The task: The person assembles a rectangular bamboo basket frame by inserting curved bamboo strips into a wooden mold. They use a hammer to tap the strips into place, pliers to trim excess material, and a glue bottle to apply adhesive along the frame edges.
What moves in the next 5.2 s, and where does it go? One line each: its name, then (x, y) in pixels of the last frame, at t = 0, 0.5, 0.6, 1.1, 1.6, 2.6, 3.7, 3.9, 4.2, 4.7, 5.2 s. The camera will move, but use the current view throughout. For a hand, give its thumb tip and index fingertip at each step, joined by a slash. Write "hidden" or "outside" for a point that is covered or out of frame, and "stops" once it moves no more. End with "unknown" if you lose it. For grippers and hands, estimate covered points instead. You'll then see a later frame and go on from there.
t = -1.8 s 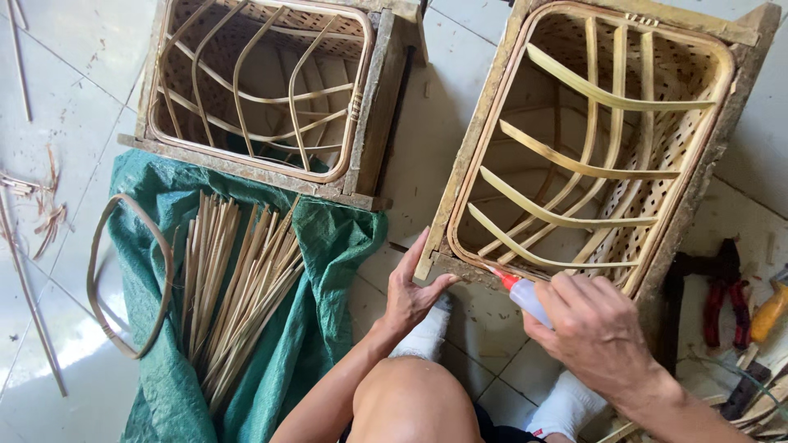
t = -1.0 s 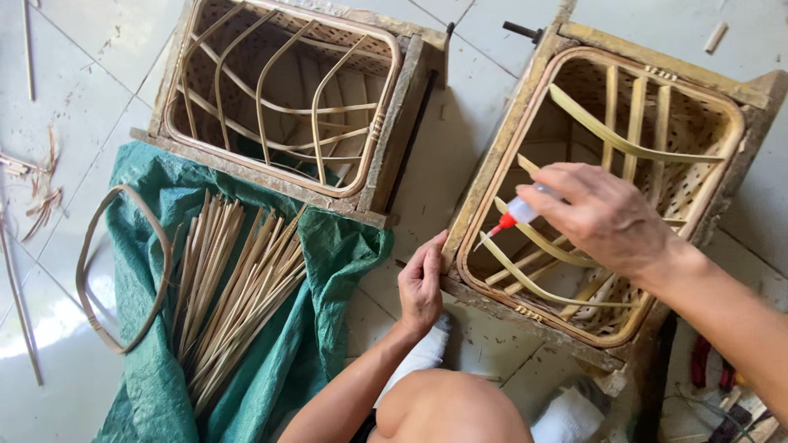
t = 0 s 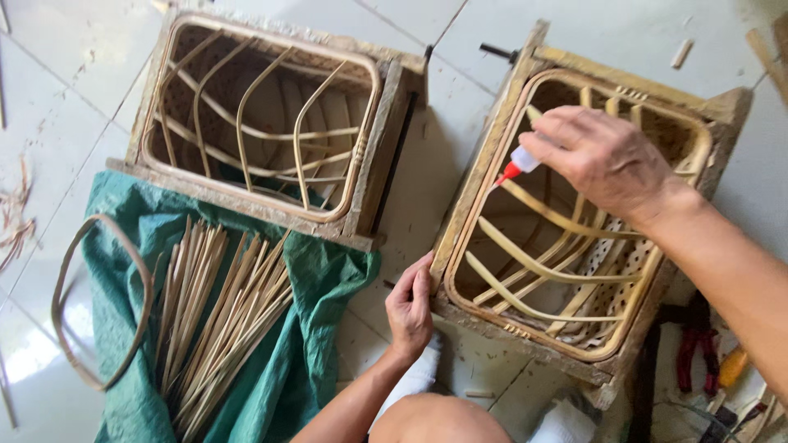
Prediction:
white glue bottle with red nozzle: (523, 160) (529, 145) (550, 122) (573, 86) (655, 71) (623, 87) (765, 145) (782, 198) (702, 255) (694, 252) (712, 218)
left hand: (422, 272)/(429, 257) (425, 272)/(431, 256) (426, 273)/(432, 257) (427, 276)/(430, 258) (424, 278)/(428, 262) (425, 277)/(427, 260) (418, 274)/(419, 259) (419, 270)/(419, 255) (438, 262)/(437, 246) stops
right hand: (543, 149)/(529, 140) (556, 122)/(538, 117) (575, 100)/(561, 93) (600, 73)/(584, 61) (656, 90)/(663, 66) (633, 104)/(645, 76) (763, 160)/(785, 139) (766, 214)/(767, 205) (724, 258)/(686, 258) (713, 255)/(678, 261) (705, 234)/(715, 227)

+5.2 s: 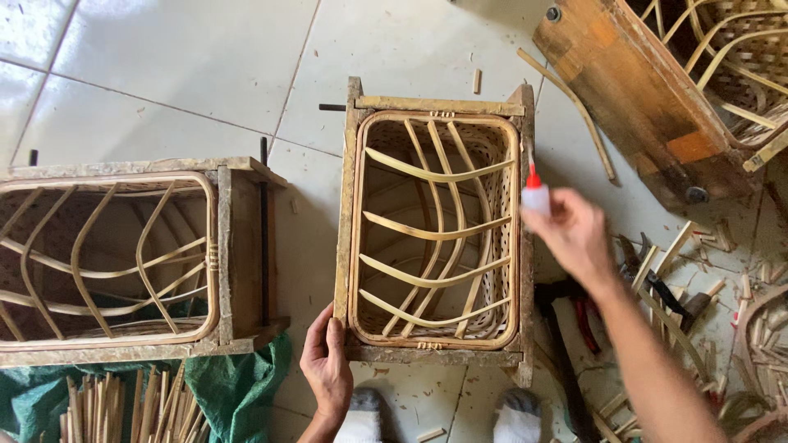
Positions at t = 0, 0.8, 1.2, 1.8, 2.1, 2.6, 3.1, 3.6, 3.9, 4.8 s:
white glue bottle with red nozzle: (536, 199) (547, 131) (544, 340) (531, 331) (545, 368) (537, 386) (550, 382) (564, 383) (519, 384) (588, 312)
left hand: (334, 323)/(333, 305) (332, 323)/(328, 306) (345, 342)/(329, 318) (373, 431)/(362, 411) (392, 423)/(386, 410) (392, 420)/(386, 408) (391, 420)/(386, 409) (389, 418)/(384, 408) (388, 419)/(383, 409) (353, 427)/(349, 412)
right hand: (535, 215)/(543, 205) (552, 147)/(558, 130) (551, 340)/(535, 338) (540, 331)/(528, 340) (554, 370)/(534, 367) (549, 387)/(529, 388) (552, 405)/(560, 367) (569, 402)/(573, 368) (526, 400)/(531, 371) (583, 328)/(596, 307)

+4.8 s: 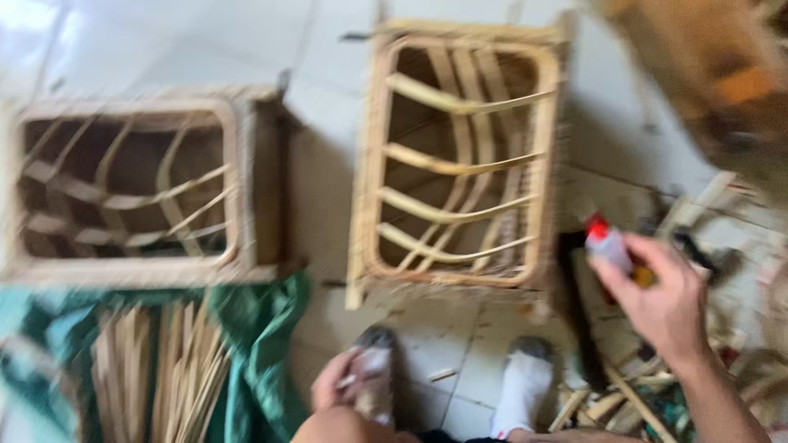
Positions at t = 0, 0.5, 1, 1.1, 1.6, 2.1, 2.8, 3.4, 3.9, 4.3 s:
white glue bottle with red nozzle: (607, 247) (573, 211) (541, 178) (535, 172) stops
wooden mold with basket and wide bamboo strips: (463, 161) (463, 161) (463, 161) (463, 161) (457, 194) (432, 176) (420, 148) (337, 175) (329, 179) (331, 185)
wooden mold with basket and thin bamboo strips: (133, 191) (133, 191) (100, 210) (107, 191) outside (186, 10) stops
left hand: (363, 366)/(360, 353) (184, 361)/(162, 359) (87, 259)/(74, 288) (86, 246)/(71, 276) (137, 93)/(150, 76) (321, 256)/(289, 234) (340, 271)/(374, 280) (167, 239)/(223, 252) (163, 253)/(173, 235) (191, 246)/(198, 239)

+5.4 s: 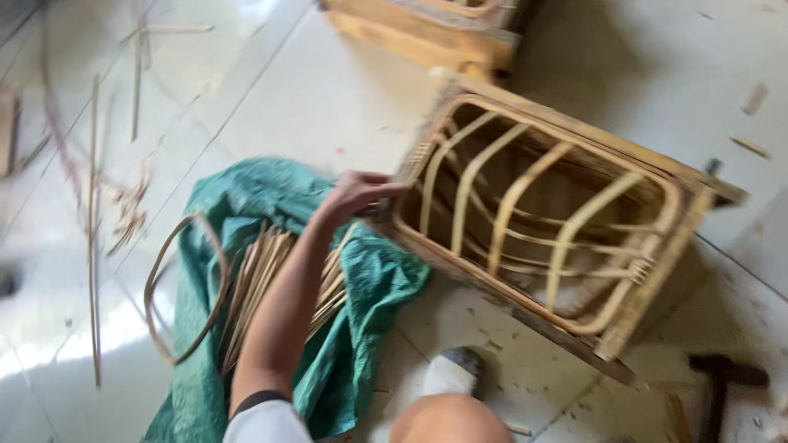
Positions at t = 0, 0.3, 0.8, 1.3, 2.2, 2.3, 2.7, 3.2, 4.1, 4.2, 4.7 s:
wooden mold with basket and wide bamboo strips: (542, 215) (535, 194) (511, 174) (492, 164) (497, 165) (488, 163) (509, 163) (523, 192) (527, 234) (527, 233) (511, 211)
red-handled pliers: hidden hidden (453, 178) (438, 156) (467, 113) (455, 103) (415, 172) (461, 95) outside outside hidden
left hand: (400, 188)/(399, 191) (399, 168)/(400, 163) (404, 155)/(407, 145) (407, 151)/(406, 142) (404, 154)/(402, 143) (398, 159)/(399, 143) (394, 176)/(397, 150) (370, 166)/(383, 171) (409, 213)/(392, 198) (408, 211)/(393, 202) (370, 194)/(359, 187)
right hand: (715, 387)/(729, 373) (684, 350)/(682, 331) (453, 195)/(472, 200) (436, 170)/(463, 179) (462, 140)/(497, 151) (453, 133)/(486, 154) (417, 178)/(434, 206) (461, 94)/(472, 125) (660, 431)/(689, 426) (590, 404)/(622, 378) (533, 340)/(549, 325)

